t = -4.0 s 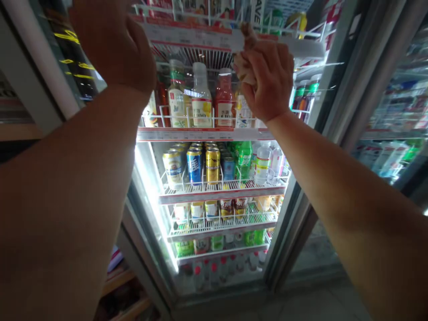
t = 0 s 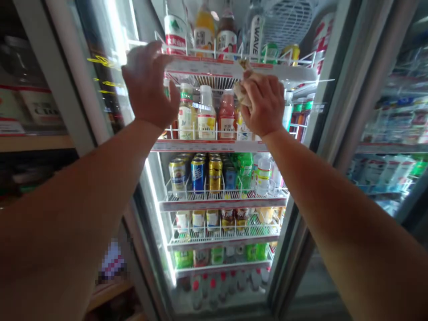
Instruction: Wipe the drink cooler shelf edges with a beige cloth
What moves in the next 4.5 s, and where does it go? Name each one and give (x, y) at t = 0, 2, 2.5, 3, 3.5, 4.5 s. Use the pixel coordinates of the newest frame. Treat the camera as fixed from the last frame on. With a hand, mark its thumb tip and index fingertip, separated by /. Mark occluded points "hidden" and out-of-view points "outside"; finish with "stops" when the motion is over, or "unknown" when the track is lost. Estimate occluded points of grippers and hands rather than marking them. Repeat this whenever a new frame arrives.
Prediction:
beige patterned cloth: (243, 86) hidden hidden (245, 98) (278, 114) (241, 147)
left hand: (178, 87)/(177, 56) (179, 94)/(174, 80) unknown

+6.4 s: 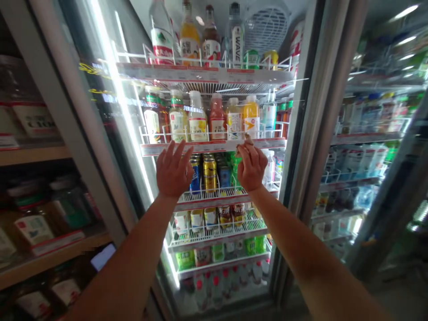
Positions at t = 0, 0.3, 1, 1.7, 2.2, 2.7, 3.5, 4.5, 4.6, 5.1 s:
beige patterned cloth: (246, 147) (231, 157) (232, 157) (240, 152) (228, 163) (209, 151) (199, 169) (190, 123) (199, 128) (202, 122)
left hand: (190, 164)/(194, 147) (190, 164)/(194, 147) (189, 164)/(193, 147) (188, 165)/(192, 148) (188, 165)/(193, 149) (189, 165)/(190, 147) (192, 169)/(198, 162) (192, 139)/(191, 118) (202, 144)/(200, 123) (201, 136)/(201, 115)
right hand: (242, 160)/(240, 144) (231, 170)/(223, 159) (232, 171)/(225, 159) (238, 168)/(234, 152) (231, 176)/(221, 165) (216, 167)/(205, 154) (255, 148)/(257, 131) (258, 150)/(257, 133) stops

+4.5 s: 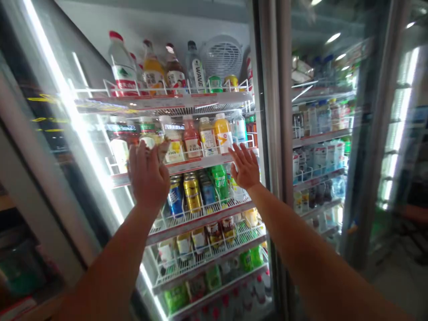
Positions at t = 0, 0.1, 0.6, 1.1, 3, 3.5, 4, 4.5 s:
beige patterned cloth: (159, 150) (169, 153) (171, 148) (190, 164) hidden hidden (308, 111) (292, 101)
left hand: (164, 165)/(159, 145) (175, 168)/(169, 149) (173, 160)/(169, 142) (186, 176)/(189, 159) unknown
right hand: (233, 164)/(229, 148) (233, 163)/(228, 148) (233, 164)/(228, 149) (235, 164)/(229, 148) (300, 130)/(302, 114) (332, 109)/(335, 95) (340, 107)/(341, 93) (345, 104)/(342, 91)

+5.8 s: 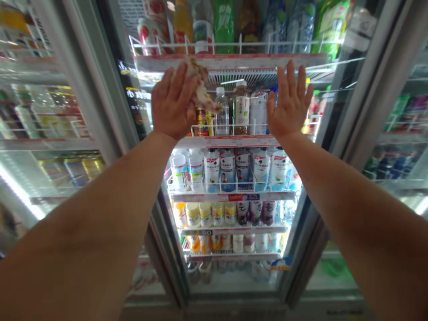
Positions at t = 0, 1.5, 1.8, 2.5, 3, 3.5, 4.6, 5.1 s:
beige patterned cloth: (197, 83) (169, 79) (195, 95) (199, 102) (179, 90) (157, 85) (188, 97) (165, 89)
left hand: (198, 105)/(192, 78) (180, 98)/(173, 73) (193, 111)/(193, 86) (194, 116)/(197, 98) (188, 115)/(184, 90) (175, 108)/(164, 81) (187, 114)/(186, 92) (181, 112)/(176, 86)
right hand: (272, 95)/(279, 64) (263, 108)/(254, 86) stops

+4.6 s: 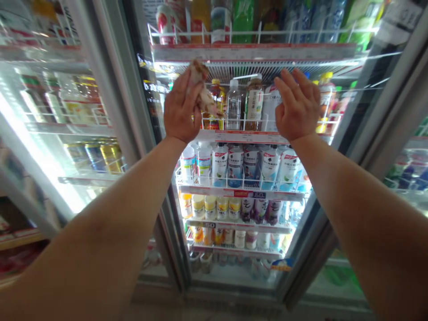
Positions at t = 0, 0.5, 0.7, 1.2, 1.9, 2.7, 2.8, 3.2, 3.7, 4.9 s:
beige patterned cloth: (202, 88) (180, 79) (211, 95) (209, 93) (216, 43) (241, 78) (221, 55) (240, 77) (230, 69) (238, 88)
left hand: (200, 106)/(201, 83) (194, 103)/(191, 77) (205, 113)/(211, 95) (204, 110)/(209, 91) (214, 68)/(219, 40) (231, 85)/(240, 75) (217, 76)/(224, 59) (229, 92)/(237, 76) (220, 87)/(229, 69) (229, 100)/(237, 84)

